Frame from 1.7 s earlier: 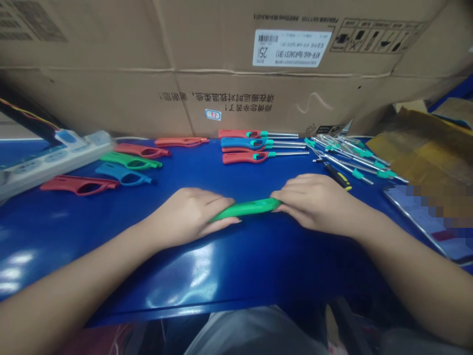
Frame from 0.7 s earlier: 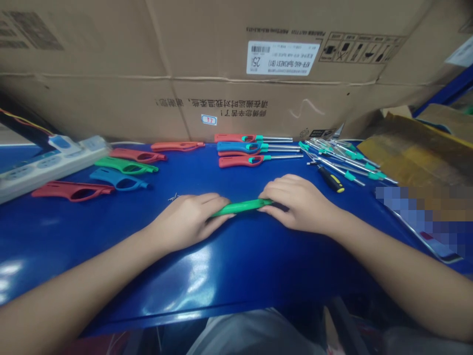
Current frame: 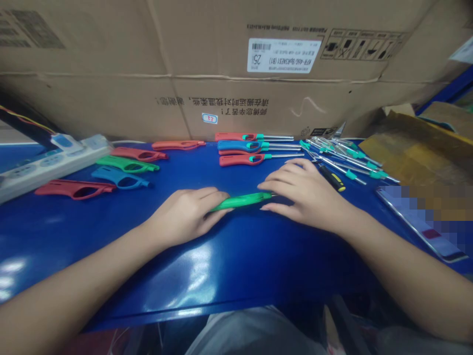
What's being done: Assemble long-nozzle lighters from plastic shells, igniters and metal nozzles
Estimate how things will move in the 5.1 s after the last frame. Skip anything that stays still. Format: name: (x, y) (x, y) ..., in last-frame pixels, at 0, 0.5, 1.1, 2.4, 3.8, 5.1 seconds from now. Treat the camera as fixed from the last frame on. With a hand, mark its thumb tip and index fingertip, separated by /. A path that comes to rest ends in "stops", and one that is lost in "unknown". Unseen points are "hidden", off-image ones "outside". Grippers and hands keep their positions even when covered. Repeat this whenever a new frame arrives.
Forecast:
green lighter body: (235, 202) (228, 194) (235, 205) (236, 210) (242, 203) (245, 203)
metal nozzle with teal collar: hidden (288, 182) (271, 198) (266, 205) (276, 196) (300, 189)
left hand: (228, 211)/(229, 203) (221, 203)/(221, 198) (235, 215)/(227, 222) (227, 218)/(230, 208) (233, 213)/(229, 200) (228, 214)/(231, 202)
right hand: (264, 205)/(262, 191) (283, 184)/(284, 184) (270, 196)/(272, 199) (264, 208)/(267, 208) (271, 199)/(274, 202) (344, 138)/(347, 131)

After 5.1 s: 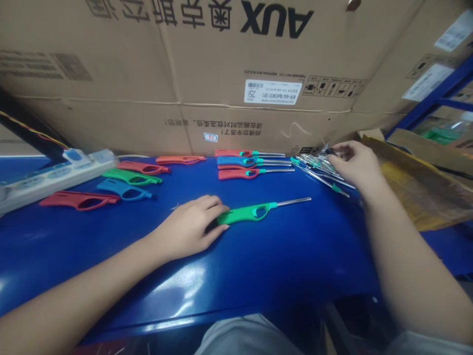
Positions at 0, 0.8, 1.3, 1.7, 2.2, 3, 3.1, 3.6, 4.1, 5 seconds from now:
green lighter body: (242, 214) (252, 224) (240, 230) (242, 229) (245, 227) (251, 223) stops
metal nozzle with teal collar: (291, 201) (293, 209) (294, 215) (295, 214) (301, 214) (287, 215) (288, 215) (283, 212) stops
black and yellow screwdriver: hidden (224, 162) (200, 188) (201, 186) (204, 184) (275, 176) (277, 176) (277, 184) (277, 184) (276, 189)
small screw: hidden hidden hidden hidden (164, 211) (229, 200) (231, 203) (231, 220) stops
left hand: (227, 224)/(230, 213) (234, 237)/(244, 219) (232, 238)/(236, 230) (233, 239)/(238, 229) (233, 239)/(243, 223) (234, 237)/(238, 215) (235, 234)/(240, 216) (242, 234)/(245, 210) (239, 225)/(241, 219) (238, 226)/(238, 226)
right hand: (328, 157)/(330, 151) (209, 150)/(221, 153) (185, 186)/(192, 186) (189, 183)/(194, 182) (192, 178)/(199, 180) (280, 160)/(276, 169) (281, 159)/(278, 170) (281, 161)/(279, 174) (281, 160)/(279, 175) (275, 172)/(275, 181)

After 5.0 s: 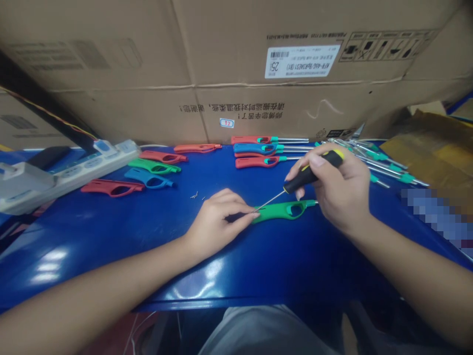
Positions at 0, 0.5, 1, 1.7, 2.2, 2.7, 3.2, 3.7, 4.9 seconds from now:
green lighter body: (276, 211) (274, 212) (273, 212) (272, 213) (273, 215) (272, 216) (277, 217) (286, 219) (284, 218)
black and yellow screwdriver: (304, 177) (306, 184) (299, 186) (292, 181) (291, 186) (289, 188) (281, 187) (284, 190) (287, 180)
left hand: (258, 216)/(258, 215) (260, 220)/(260, 217) (265, 227)/(263, 221) (258, 227)/(266, 211) (261, 231)/(268, 212) (262, 230)/(269, 213) (267, 234)/(271, 216) (275, 234)/(281, 217) (275, 233)/(281, 215)
right hand: (308, 156)/(306, 167) (275, 205)/(297, 157) (278, 209)/(292, 160) (274, 204)/(284, 155) (275, 205)/(282, 162) (272, 210)/(279, 166) (277, 204)/(264, 156) (266, 206)/(261, 178) (290, 183)/(269, 159)

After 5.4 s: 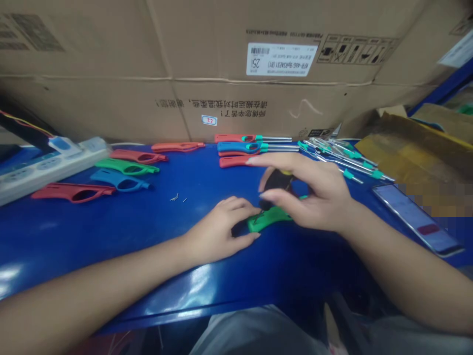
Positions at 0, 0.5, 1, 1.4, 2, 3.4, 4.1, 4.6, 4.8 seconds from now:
metal nozzle with teal collar: hidden hidden hidden hidden (305, 199) hidden (304, 197) (314, 200) (319, 201)
black and yellow screwdriver: (273, 185) (269, 187) (274, 189) (282, 192) (272, 190) (271, 192) (262, 191) (268, 198) (268, 203)
right hand: (267, 197)/(251, 163) (273, 190)/(246, 163) (264, 199)/(254, 182) (263, 206)/(253, 182) (266, 199)/(252, 181) (274, 190)/(251, 183) (275, 191)/(243, 184) (274, 196)/(247, 197) (271, 207)/(247, 200)

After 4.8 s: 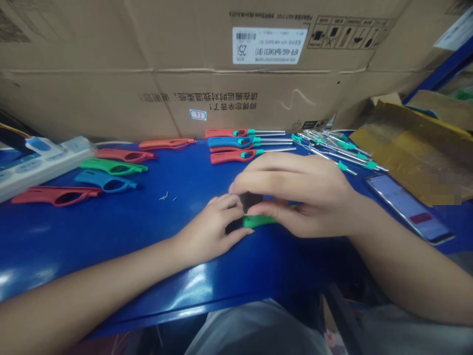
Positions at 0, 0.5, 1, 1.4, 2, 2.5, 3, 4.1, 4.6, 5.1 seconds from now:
green lighter body: (262, 220) (264, 214) (264, 212) (234, 146) (237, 143) (237, 144) (239, 143) (229, 147) stops
metal nozzle with teal collar: (311, 195) (323, 198) (322, 202) (284, 145) (278, 139) (275, 144) (272, 146) (277, 149) stops
black and yellow screwdriver: (251, 200) (323, 119) (332, 137) (319, 152) (319, 151) hidden hidden hidden hidden (324, 157)
orange lighter shell half: (166, 143) (166, 143) (166, 143) (166, 143) (166, 143) (166, 143) (166, 143) (166, 143) (173, 138) (234, 186)
left hand: (253, 229)/(254, 221) (245, 228)/(255, 210) (240, 218)/(245, 206) (218, 160)/(220, 153) (226, 155)/(227, 145) (225, 155)/(226, 146) (228, 154)/(226, 147) (149, 153)/(151, 146) (174, 145)/(175, 147) (230, 205)/(233, 203)
right hand: (256, 204)/(229, 198) (310, 126)/(314, 114) (325, 143)/(319, 139) (318, 163)/(311, 161) (312, 160)/(311, 162) (287, 158)/(277, 145) (280, 158)/(272, 148) (272, 169)/(264, 167) (272, 171)/(263, 170) (252, 206)/(240, 192)

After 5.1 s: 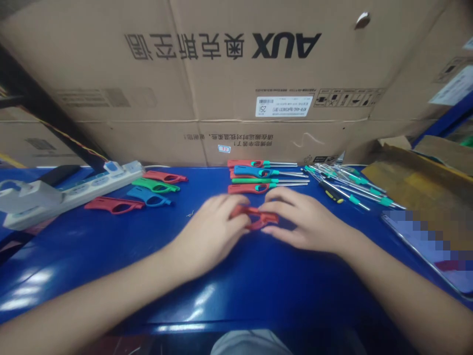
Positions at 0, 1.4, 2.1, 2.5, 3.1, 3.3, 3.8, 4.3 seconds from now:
orange lighter shell half: (253, 211) (258, 210) (275, 186) (272, 215) (262, 238) (258, 235) stops
orange lighter shell half: (255, 223) (267, 226) (277, 235) (276, 224) (258, 214) (257, 213) (256, 213) (253, 213)
left hand: (248, 226)/(249, 225) (242, 227)/(248, 210) (249, 242)/(263, 235) (249, 242)/(260, 227) (241, 235)/(256, 225) (237, 237)/(255, 225) (235, 230)/(254, 223) (234, 227)/(253, 223)
right hand: (266, 230)/(257, 216) (274, 209)/(277, 211) (292, 181)/(294, 186) (280, 218)/(287, 222) (273, 232)/(275, 230) (274, 227)/(271, 218) (275, 222)/(273, 217) (342, 188)/(341, 186)

